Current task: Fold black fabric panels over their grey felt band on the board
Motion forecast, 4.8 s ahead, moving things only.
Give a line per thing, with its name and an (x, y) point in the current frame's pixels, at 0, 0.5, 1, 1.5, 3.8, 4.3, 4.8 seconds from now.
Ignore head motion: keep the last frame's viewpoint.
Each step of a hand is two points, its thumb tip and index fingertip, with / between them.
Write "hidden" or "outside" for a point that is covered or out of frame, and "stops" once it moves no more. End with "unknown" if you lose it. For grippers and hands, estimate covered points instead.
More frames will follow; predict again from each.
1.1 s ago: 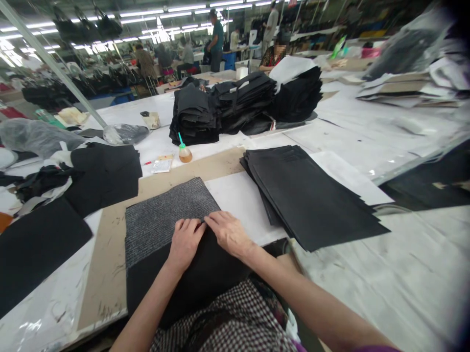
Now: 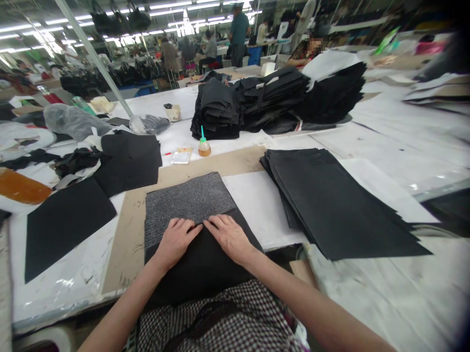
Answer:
black fabric panel: (203, 262) (197, 264) (195, 262) (199, 265) (204, 275) (333, 200) (344, 203)
left hand: (194, 232)/(202, 226) (169, 242)/(179, 236) (163, 245)/(173, 236) (149, 255)/(162, 244) unknown
right hand: (213, 231)/(205, 222) (208, 236)/(193, 228) (186, 245)/(178, 237) (181, 244)/(170, 239) (200, 236)/(202, 235) (377, 175)/(375, 182) (302, 197)/(294, 189)

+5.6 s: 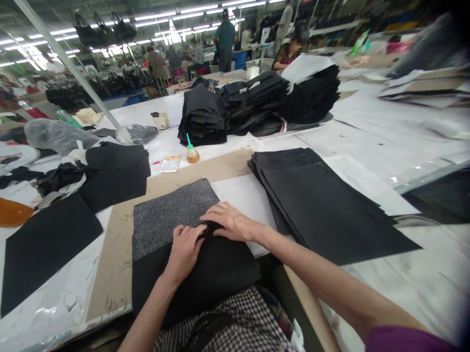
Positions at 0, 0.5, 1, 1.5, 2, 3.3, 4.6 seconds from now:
black fabric panel: (200, 269) (202, 269) (202, 268) (202, 268) (203, 267) (194, 275) (181, 274)
left hand: (201, 237)/(207, 226) (203, 236)/(210, 228) (201, 236)/(204, 228) (212, 226)/(214, 219) (210, 227)/(215, 223) (179, 244)/(188, 236) (146, 261)/(155, 251)
right hand: (215, 232)/(202, 219) (216, 232)/(204, 219) (227, 225)/(225, 209) (224, 217)/(220, 216) (226, 217)/(223, 220) (216, 234)/(205, 226) (169, 259)/(158, 252)

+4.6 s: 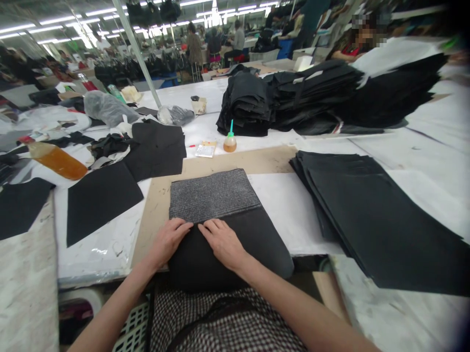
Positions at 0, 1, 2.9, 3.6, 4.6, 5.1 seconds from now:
black fabric panel: (222, 252) (227, 252) (378, 224) stops
left hand: (186, 232)/(193, 226) (167, 241)/(178, 232) (228, 220)/(225, 210) (245, 217)/(244, 217) (247, 214)/(251, 209) (248, 216)/(254, 213)
right hand: (208, 236)/(198, 227) (192, 240)/(180, 230) (446, 187)/(436, 201) (280, 219)/(271, 209) (267, 207)/(260, 206) (267, 210)/(262, 212)

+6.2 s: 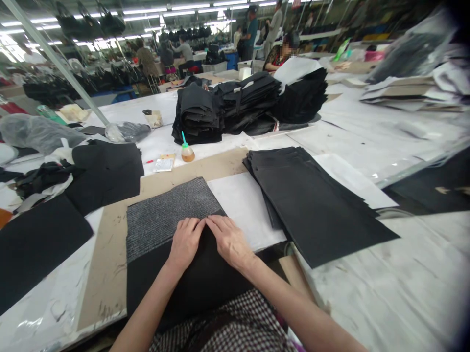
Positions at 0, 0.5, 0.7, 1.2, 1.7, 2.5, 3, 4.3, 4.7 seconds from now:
black fabric panel: (197, 272) (193, 272) (194, 272) (188, 274) (187, 275) (191, 273) (193, 271) (210, 267) (319, 201)
left hand: (202, 229)/(207, 219) (178, 242)/(186, 234) (176, 242)/(187, 234) (160, 250)/(167, 240) (146, 260)/(161, 250) (125, 274)/(139, 261) (106, 290)/(120, 275) (124, 254)/(132, 237) (204, 226)/(203, 221)
right hand: (218, 230)/(206, 219) (214, 235)/(201, 224) (213, 235)/(201, 224) (194, 244)/(182, 234) (180, 247)/(171, 241) (156, 263)/(146, 256) (150, 270)/(137, 263) (236, 214)/(236, 220) (348, 179)/(355, 189)

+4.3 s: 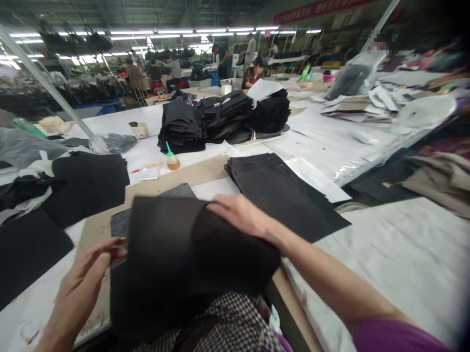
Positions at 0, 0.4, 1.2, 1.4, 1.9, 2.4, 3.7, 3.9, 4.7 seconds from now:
black fabric panel: (189, 259) (290, 199) stops
black fabric panel: hidden (185, 269) (185, 265) (183, 263) (184, 260) (184, 262) (171, 268) (171, 269) (165, 273)
left hand: (108, 255)/(117, 240) (187, 227)/(187, 223) (187, 229)/(187, 222) (190, 228)/(188, 217) (188, 222)/(192, 217) (189, 225)/(194, 220) (161, 240)/(170, 232) (144, 250)/(152, 241) (124, 263)/(134, 252)
right hand: (209, 209)/(211, 215) (308, 178)/(314, 186) (200, 227)/(196, 217) (203, 223)/(199, 213) (203, 212)/(200, 214) (206, 216)/(204, 216) (179, 238)/(171, 232) (178, 239)/(167, 232) (148, 258)/(139, 252)

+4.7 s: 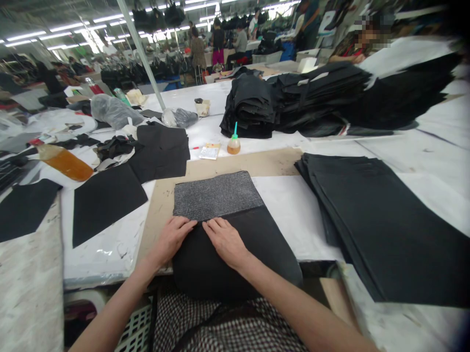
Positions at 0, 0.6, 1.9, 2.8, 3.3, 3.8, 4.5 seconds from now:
black fabric panel: (229, 256) (229, 256) (234, 258) (371, 231) (405, 229) (429, 226) (429, 226)
left hand: (189, 230)/(197, 224) (176, 236)/(187, 228) (188, 234)/(189, 228) (207, 224)/(203, 212) (246, 218)/(245, 213) (246, 217)/(244, 217) (247, 212)/(248, 207)
right hand: (209, 234)/(202, 225) (204, 233)/(194, 226) (276, 219)/(261, 208) (433, 184)/(427, 198) (422, 211)/(428, 200) (262, 220)/(256, 209) (264, 207)/(258, 204)

